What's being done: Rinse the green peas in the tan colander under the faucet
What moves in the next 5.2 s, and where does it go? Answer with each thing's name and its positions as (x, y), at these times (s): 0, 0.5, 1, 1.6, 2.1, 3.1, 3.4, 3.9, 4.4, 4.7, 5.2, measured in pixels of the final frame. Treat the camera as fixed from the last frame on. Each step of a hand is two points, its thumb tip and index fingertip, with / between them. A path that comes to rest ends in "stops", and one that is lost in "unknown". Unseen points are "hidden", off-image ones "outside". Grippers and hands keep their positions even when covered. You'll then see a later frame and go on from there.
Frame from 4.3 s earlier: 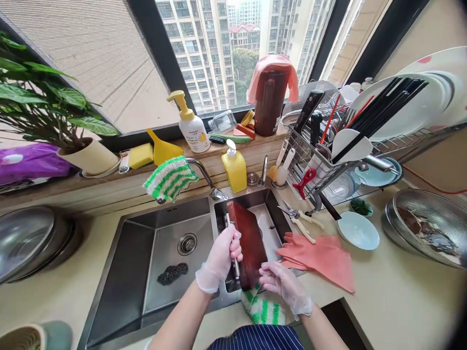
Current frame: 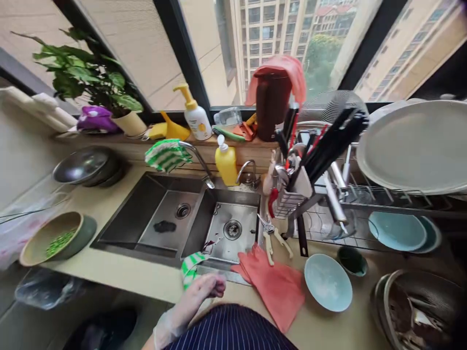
green and white striped cloth: (192, 267) (183, 286) (167, 269) (175, 271) (174, 272) (174, 274) (165, 266) (160, 270) (167, 263) stops
metal sink drain strainer: (233, 229) (233, 229) (233, 229) (233, 229) (233, 229) (233, 229) (232, 229) (219, 230) (97, 275) outside (30, 293)
left hand: (213, 277)/(222, 285) (188, 280)/(199, 261) (153, 279)/(167, 273) (153, 292)/(168, 276) (149, 287)/(167, 273) (150, 282)/(166, 270) (147, 264)/(157, 256) (184, 264)/(185, 246) (87, 290)/(84, 266) (9, 318)/outside (30, 301)/(34, 284)

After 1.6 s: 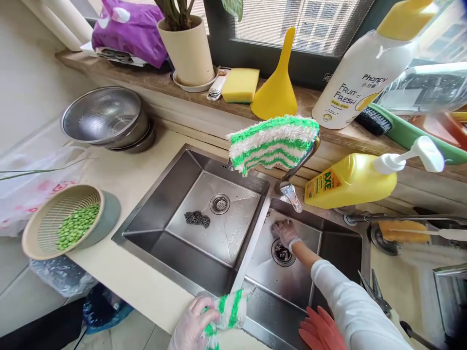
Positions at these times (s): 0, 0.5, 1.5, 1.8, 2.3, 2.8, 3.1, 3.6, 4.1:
green and white striped cloth: (224, 314) (224, 317) (223, 318) (213, 306) (206, 307) (218, 305) stops
metal sink drain strainer: (283, 253) (283, 253) (283, 253) (283, 251) (292, 274) (124, 300) outside (46, 276) (63, 276)
left hand: (196, 342)/(218, 323) (194, 340)/(218, 321) (197, 337)/(219, 323) (194, 309)/(209, 299) (253, 337)/(254, 303) outside/(107, 298) (14, 328)/outside (47, 287)/(51, 265) (55, 287)/(74, 262)

